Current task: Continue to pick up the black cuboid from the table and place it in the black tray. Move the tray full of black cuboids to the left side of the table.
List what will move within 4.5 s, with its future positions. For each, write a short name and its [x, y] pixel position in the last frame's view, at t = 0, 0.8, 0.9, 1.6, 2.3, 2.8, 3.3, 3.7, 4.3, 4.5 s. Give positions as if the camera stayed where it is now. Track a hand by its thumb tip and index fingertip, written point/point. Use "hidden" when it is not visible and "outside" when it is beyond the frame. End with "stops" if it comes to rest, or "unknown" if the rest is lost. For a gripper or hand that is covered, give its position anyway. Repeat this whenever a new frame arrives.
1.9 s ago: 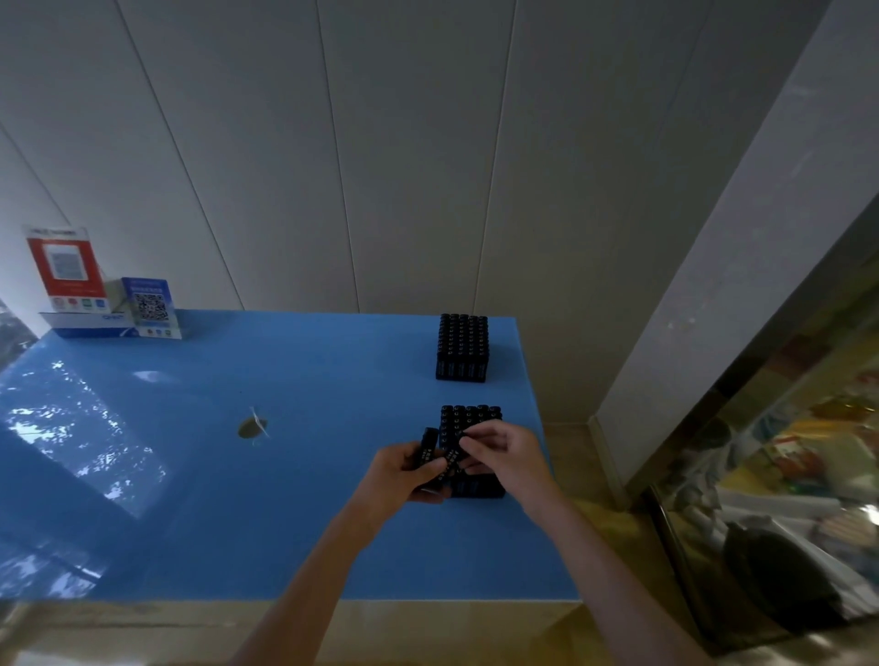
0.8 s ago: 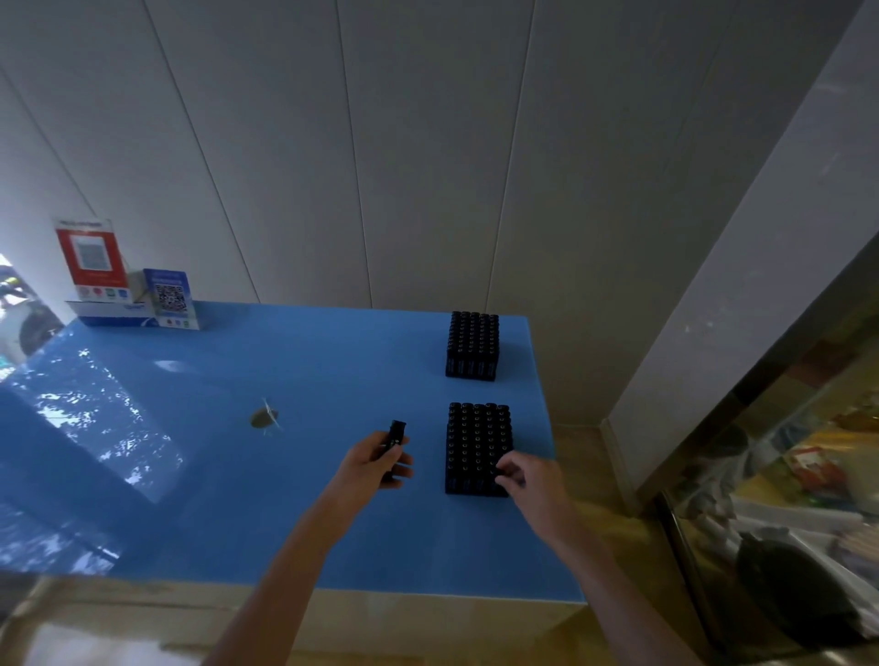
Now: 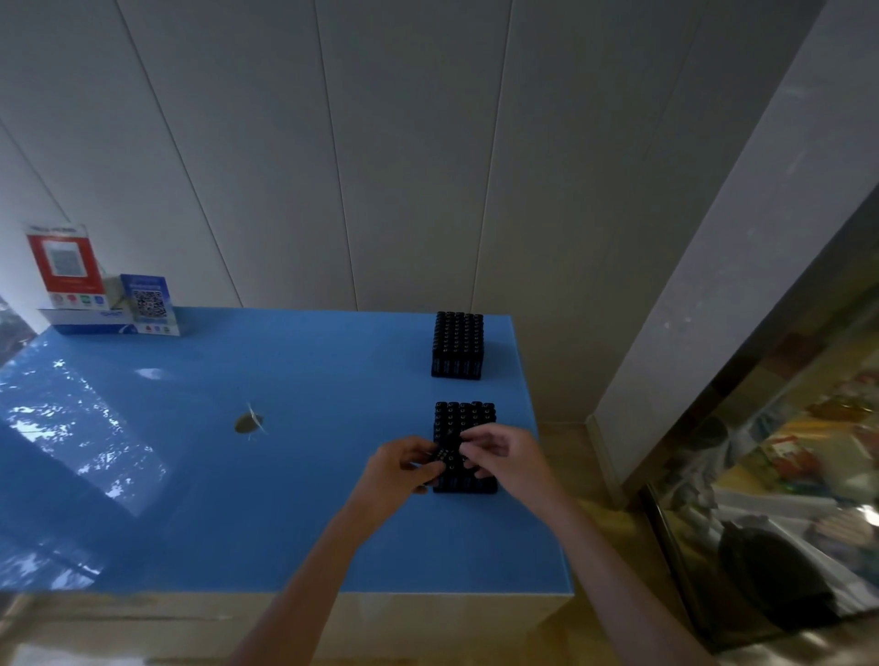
black tray of cuboids: [466, 445] [466, 445] [466, 445] [466, 445] [466, 445] [466, 445] [465, 444] [441, 422] [245, 432] [138, 462]
small black cuboid: [442, 459] [502, 469] [505, 467] [498, 467] hidden hidden hidden hidden hidden hidden
left hand: [441, 466]/[442, 456] [401, 452]/[400, 428] [399, 452]/[398, 427] [396, 448]/[396, 428] [426, 429]/[424, 401] [446, 494]/[420, 440] [467, 492]/[442, 441] [445, 469]/[423, 424] [259, 495]/[226, 443] [147, 535]/[108, 470]
right hand: [463, 448]/[460, 440] [499, 475]/[498, 469] [501, 475]/[500, 467] [496, 469]/[496, 464] [489, 437]/[489, 430] [498, 491]/[501, 462] [464, 489]/[480, 449] [445, 471]/[454, 423] [280, 492]/[266, 441] [157, 528]/[160, 472]

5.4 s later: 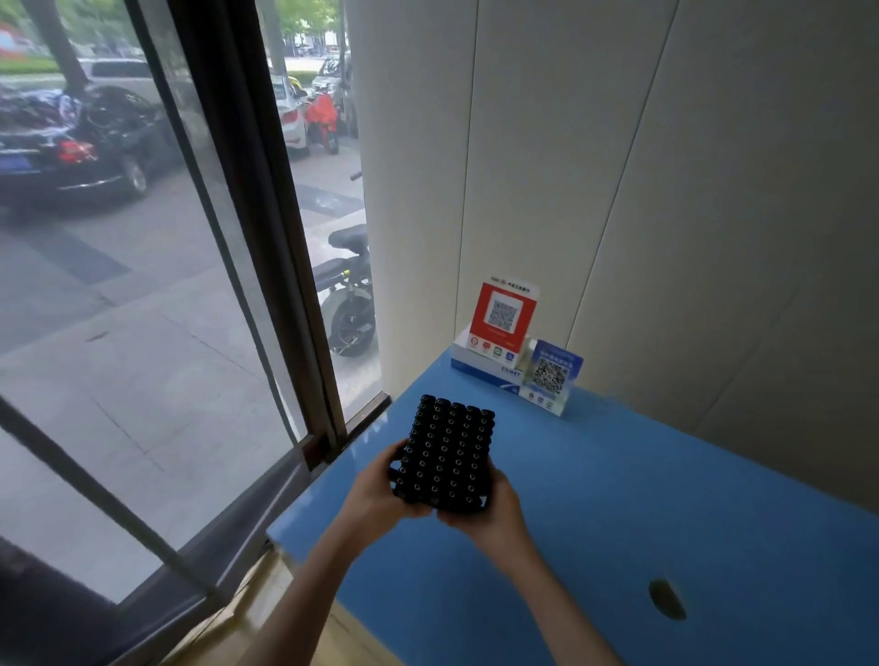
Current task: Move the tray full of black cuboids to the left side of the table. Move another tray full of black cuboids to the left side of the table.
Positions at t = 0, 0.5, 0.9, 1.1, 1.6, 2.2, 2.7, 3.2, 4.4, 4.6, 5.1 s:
black tray of cuboids: [446, 453] [440, 406] [436, 401] [443, 407] [447, 402] stops
left hand: [425, 515]/[418, 445] [417, 446]/[423, 401] [418, 433]/[421, 408] [423, 434]/[427, 403] [425, 426]/[427, 398] [408, 415]/[423, 388] [420, 361]/[430, 351] [510, 417]/[526, 404] outside outside outside
right hand: [444, 515]/[456, 467] [426, 444]/[446, 415] [419, 430]/[445, 407] [425, 430]/[451, 420] [427, 428]/[450, 415] [445, 435]/[457, 419] [481, 395]/[490, 388] [589, 500]/[595, 492] outside outside outside

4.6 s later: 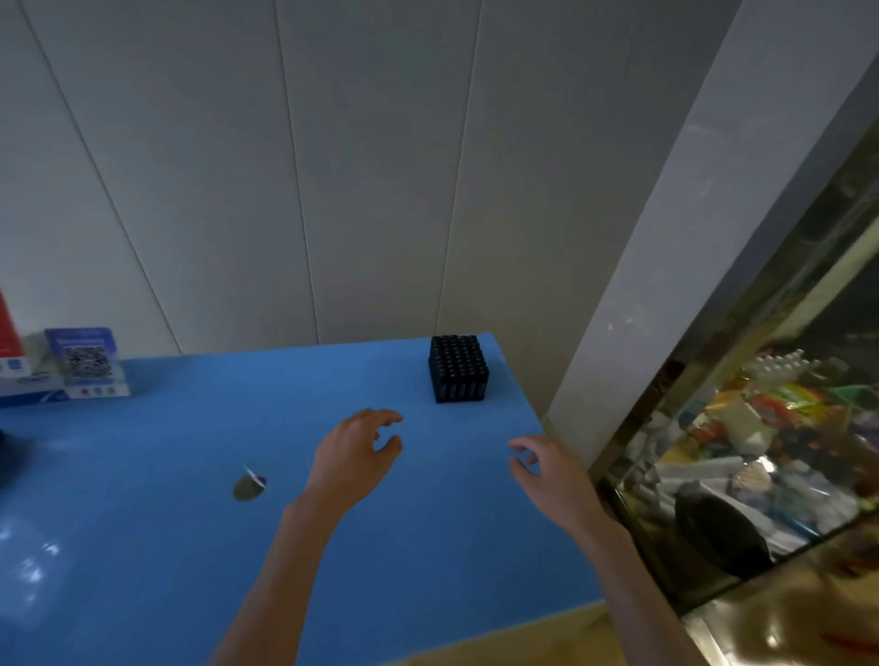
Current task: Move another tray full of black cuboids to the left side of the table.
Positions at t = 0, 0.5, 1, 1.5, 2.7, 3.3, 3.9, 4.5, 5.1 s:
black tray of cuboids: [457, 368] [457, 368] [457, 368] [456, 367] [358, 380] [126, 539] outside [4, 469] [42, 434]
left hand: [397, 434]/[403, 417] [430, 410]/[429, 396] [443, 405]/[430, 385] [457, 401]/[435, 374] [378, 430]/[349, 396] [156, 619]/[87, 558] outside outside [25, 484]/[29, 447]
right hand: [513, 456]/[507, 443] [519, 408]/[512, 402] [490, 402]/[489, 391] [468, 400]/[469, 375] [390, 418]/[368, 372] [191, 594]/[165, 524] outside [18, 527]/[43, 466] [62, 488]/[67, 440]

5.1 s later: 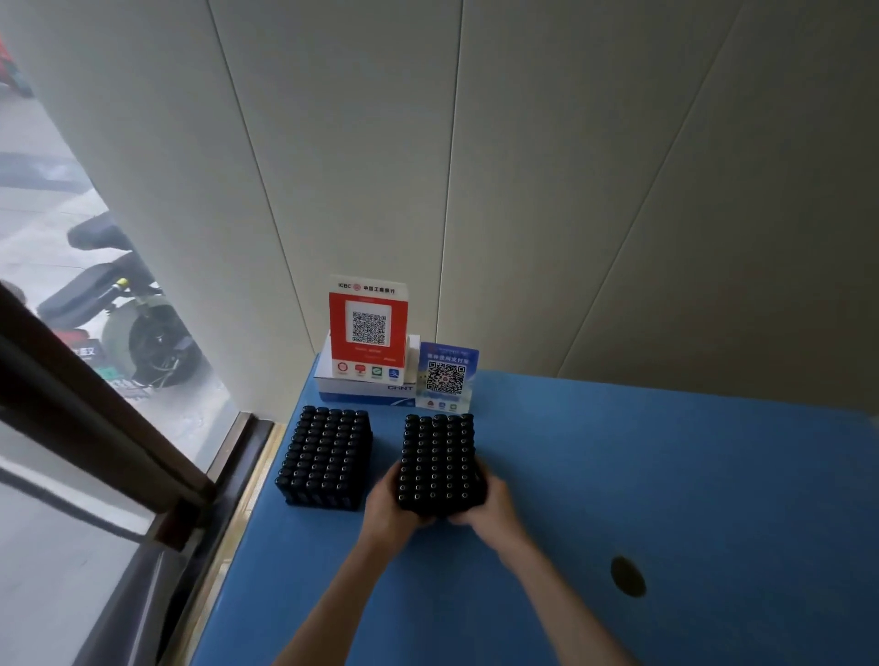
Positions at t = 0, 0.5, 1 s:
left hand: [426, 513]/[427, 475] [430, 522]/[420, 461] [422, 512]/[415, 452]
right hand: [452, 524]/[451, 471] [442, 523]/[460, 483] [473, 515]/[473, 494]

